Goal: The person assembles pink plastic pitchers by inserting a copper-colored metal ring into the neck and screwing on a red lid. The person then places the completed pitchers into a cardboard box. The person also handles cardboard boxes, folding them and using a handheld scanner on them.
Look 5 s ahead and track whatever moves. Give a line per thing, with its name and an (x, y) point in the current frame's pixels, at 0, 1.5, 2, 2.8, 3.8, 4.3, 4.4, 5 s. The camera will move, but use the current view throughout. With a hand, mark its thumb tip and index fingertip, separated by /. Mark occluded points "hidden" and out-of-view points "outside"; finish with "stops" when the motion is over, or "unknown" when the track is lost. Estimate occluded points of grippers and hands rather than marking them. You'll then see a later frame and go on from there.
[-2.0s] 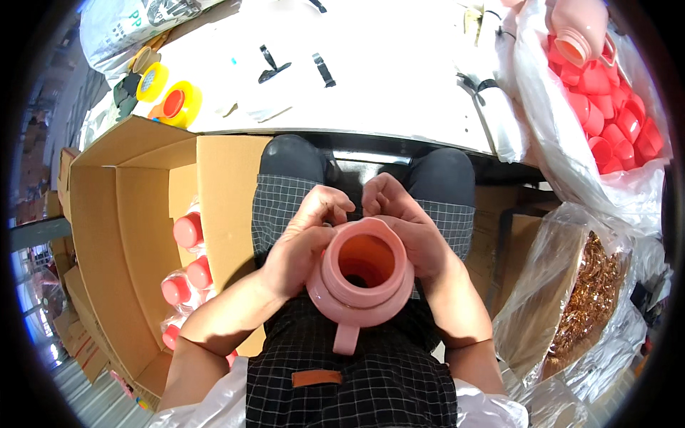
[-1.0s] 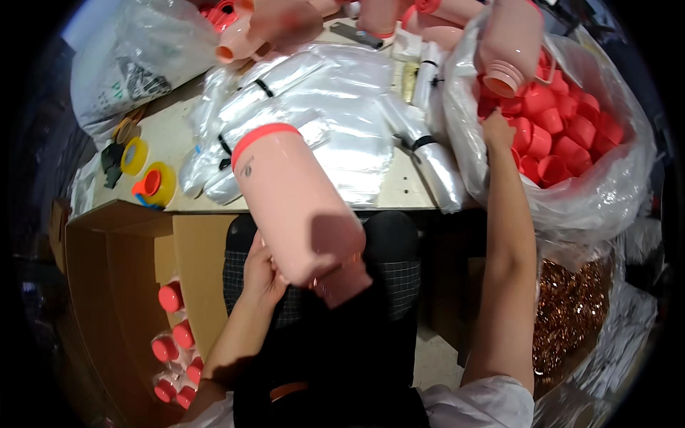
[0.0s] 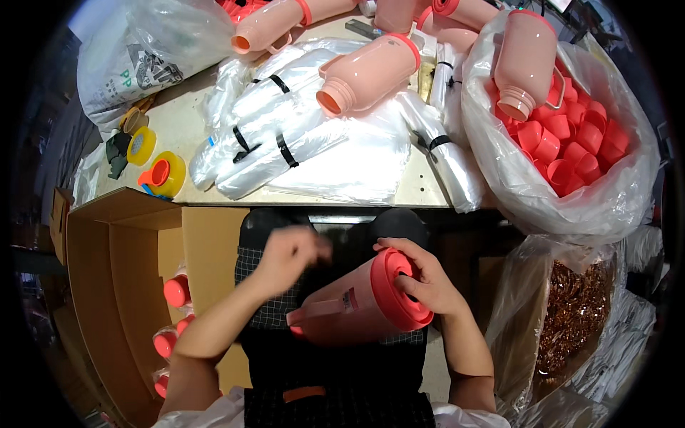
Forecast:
pink plastic pitcher: (359, 303) (320, 261) (142, 266) hidden (175, 256) stops
pink plastic pitcher: (270, 25) (270, 25) (270, 25) (270, 25) (270, 25) (265, 22) (277, 15) (304, 270)
pink plastic pitcher: (369, 74) (369, 74) (369, 74) (374, 49) (415, 66) stops
red lid: hidden hidden (147, 284) (170, 236) stops
clear plastic bag: hidden (320, 232) (160, 253) hidden hidden hidden hidden hidden
tied bundle of clear plastic bags: (285, 152) (285, 152) (285, 152) (285, 152) (304, 86) (315, 76) stops
left hand: (322, 244)/(323, 247) (281, 327)/(268, 302) (145, 295)/(145, 290) (180, 210)/(167, 182) (311, 78)/(296, 60) (253, 37)/(226, 31) (259, 36)/(234, 23) (279, 215)/(293, 177)
right hand: (397, 277)/(387, 238) (335, 330)/(339, 306) (169, 353)/(141, 309) (384, 91)/(390, 56) (328, 155)/(340, 116) (326, 147)/(340, 106) (328, 137)/(341, 96) (382, 297)/(397, 270)

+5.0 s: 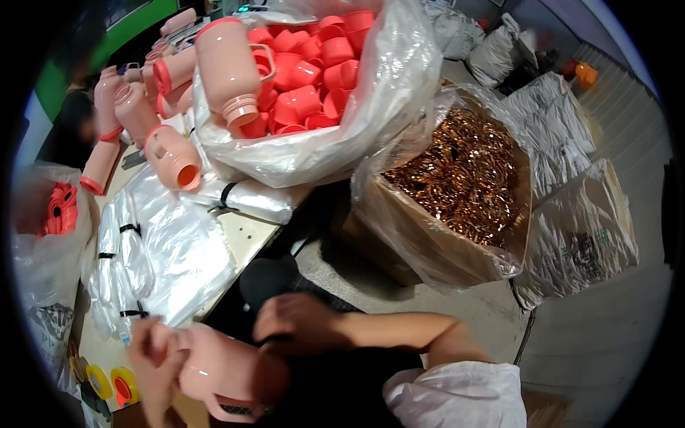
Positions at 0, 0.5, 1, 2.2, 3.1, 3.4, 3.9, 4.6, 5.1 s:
pink plastic pitcher: (223, 371) (263, 382) (259, 383) (249, 396) (263, 391) (281, 367) (254, 330) (254, 359) (255, 351)
copper-colored metal ring: hidden (426, 187) (345, 179) (239, 383) (262, 384) (282, 372) (307, 355) hidden hidden
clear plastic bag: hidden hidden hidden hidden hidden (183, 252) (183, 252) (183, 252) (187, 266)
left hand: (174, 356)/(158, 326) (201, 354)/(211, 332) (202, 358)/(206, 335) (223, 390)/(216, 379) (222, 368)/(224, 362) (265, 406)/(282, 396) (264, 370)/(240, 347) (241, 398)/(228, 381) (194, 292)/(192, 293)
right hand: (268, 344)/(256, 319) (430, 195)/(431, 192) (365, 218)/(361, 211) (242, 363)/(238, 356) (236, 350)/(232, 349) (284, 315)/(268, 328) (304, 110)/(303, 110) (274, 319)/(265, 327) (259, 322)/(227, 309)

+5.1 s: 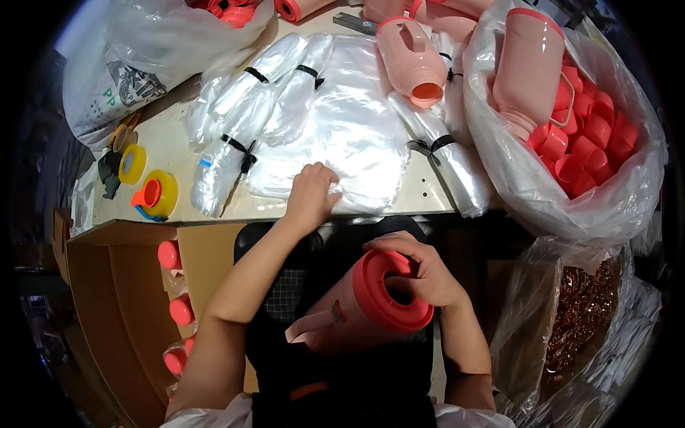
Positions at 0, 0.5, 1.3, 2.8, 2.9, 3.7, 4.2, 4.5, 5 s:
pink plastic pitcher: (528, 70) (528, 70) (528, 70) (535, 73) (530, 71) (315, 303) (312, 298) (301, 298) (302, 304)
clear plastic bag: (334, 150) (369, 173) (401, 224) hidden hidden hidden hidden hidden hidden
left hand: (336, 186)/(333, 186) (363, 196)/(375, 207) (354, 217)/(352, 218) (171, 308)/(159, 300) (169, 299)/(155, 288) (316, 246)/(309, 250) (320, 241)/(314, 245) (301, 239)/(295, 245) (294, 249)/(310, 228)
right hand: (385, 282)/(372, 246) (410, 214)/(404, 213) (463, 223)/(465, 221) (565, 101)/(565, 101) (552, 95)/(554, 92) (579, 275)/(590, 275) (544, 295)/(553, 284) (563, 332)/(564, 320) (601, 319)/(600, 324)

